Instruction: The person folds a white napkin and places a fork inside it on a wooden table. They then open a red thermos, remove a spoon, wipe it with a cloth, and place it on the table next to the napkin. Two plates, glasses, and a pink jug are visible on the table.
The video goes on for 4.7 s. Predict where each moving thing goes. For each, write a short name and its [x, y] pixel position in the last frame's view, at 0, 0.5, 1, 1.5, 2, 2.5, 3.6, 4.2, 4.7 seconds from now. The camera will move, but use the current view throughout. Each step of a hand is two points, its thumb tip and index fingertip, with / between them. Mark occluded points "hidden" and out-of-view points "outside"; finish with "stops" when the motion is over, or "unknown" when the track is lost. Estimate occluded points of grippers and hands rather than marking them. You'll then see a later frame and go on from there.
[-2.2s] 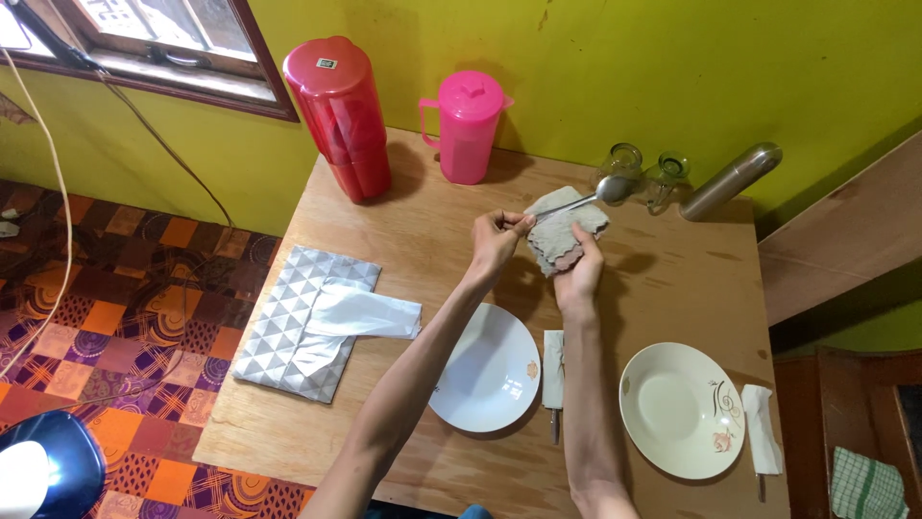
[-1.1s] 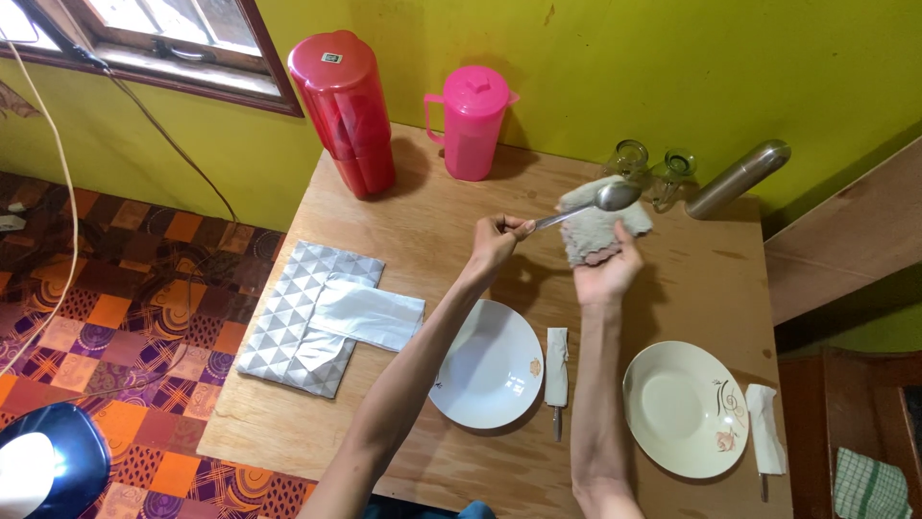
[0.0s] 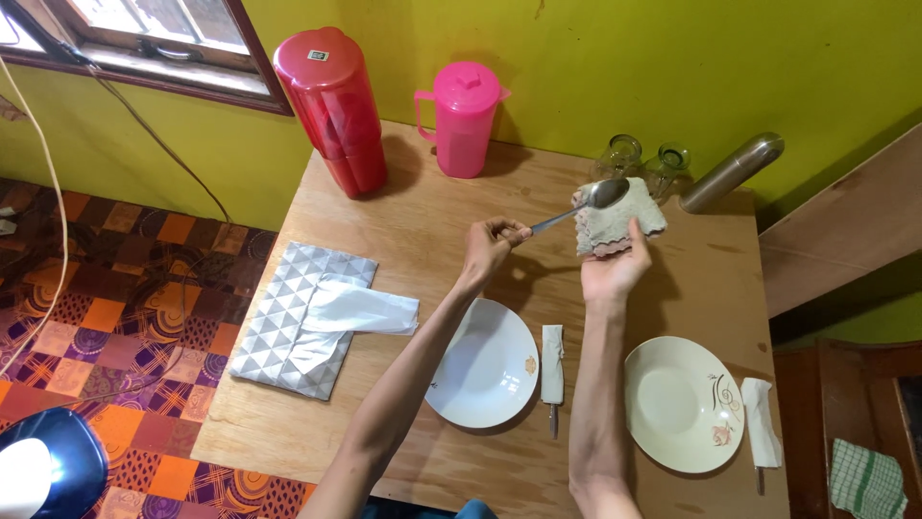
metal spoon: [575, 211] [568, 187] [568, 222] [573, 190] [578, 224] [585, 221] [574, 207] stops
grey cloth with scalloped edge: [617, 218] [550, 229] [620, 218] [557, 225] [639, 218] [594, 224] [613, 218] [594, 219] [584, 219]
left hand: [529, 237]/[524, 232] [527, 218]/[523, 211] [517, 245]/[515, 238] [532, 218]/[528, 212] [531, 233]/[523, 232] [539, 239]/[531, 236] [531, 233]/[525, 231] [530, 227]/[524, 225] [539, 230]/[533, 227]
right hand: [638, 216]/[631, 208] [559, 226]/[559, 220] [637, 209]/[642, 201] [565, 226]/[571, 216] [658, 216]/[664, 209] [592, 215]/[613, 217] [648, 210]/[634, 200] [631, 212]/[617, 201] [613, 211]/[606, 203]

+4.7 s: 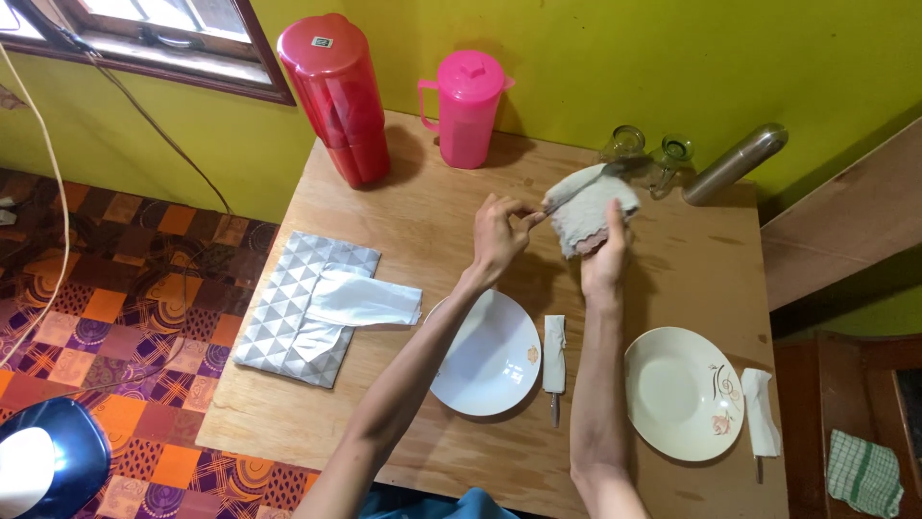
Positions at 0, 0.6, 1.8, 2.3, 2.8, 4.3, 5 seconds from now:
metal spoon: [581, 190] [584, 193] [575, 174] [571, 208] [560, 209] [565, 210] [542, 213]
grey cloth with scalloped edge: [588, 208] [606, 210] [561, 194] [607, 187] [587, 193] [602, 215] [576, 201]
left hand: [542, 219]/[536, 216] [541, 220]/[535, 220] [528, 219]/[528, 219] [536, 225]/[535, 227] [524, 226]/[527, 227] [519, 229]/[514, 227] [520, 217]/[520, 213]
right hand: [617, 199]/[610, 192] [643, 201]/[632, 188] [566, 212]/[543, 191] [602, 202]/[593, 176] [597, 211]/[580, 182] [618, 214]/[627, 210] [560, 228]/[561, 193]

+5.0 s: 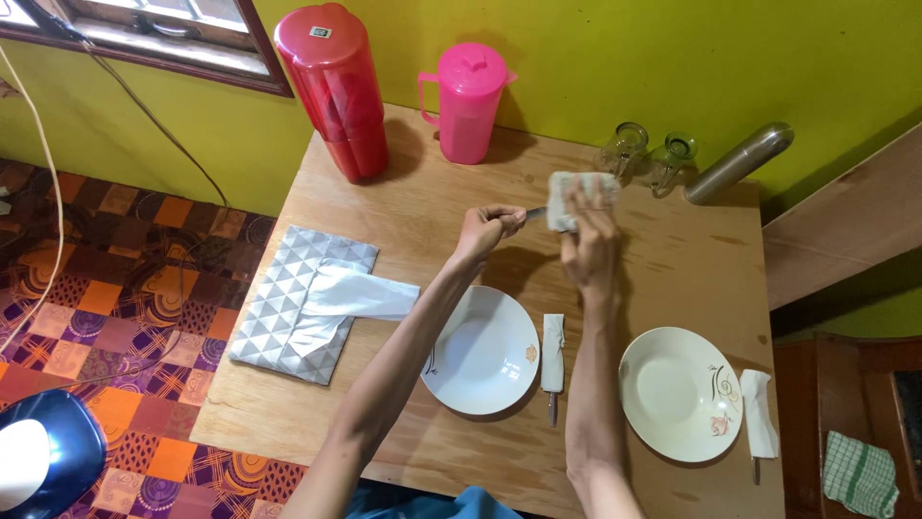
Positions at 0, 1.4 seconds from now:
right hand: [563, 227]/[564, 192] [593, 217]/[578, 189]

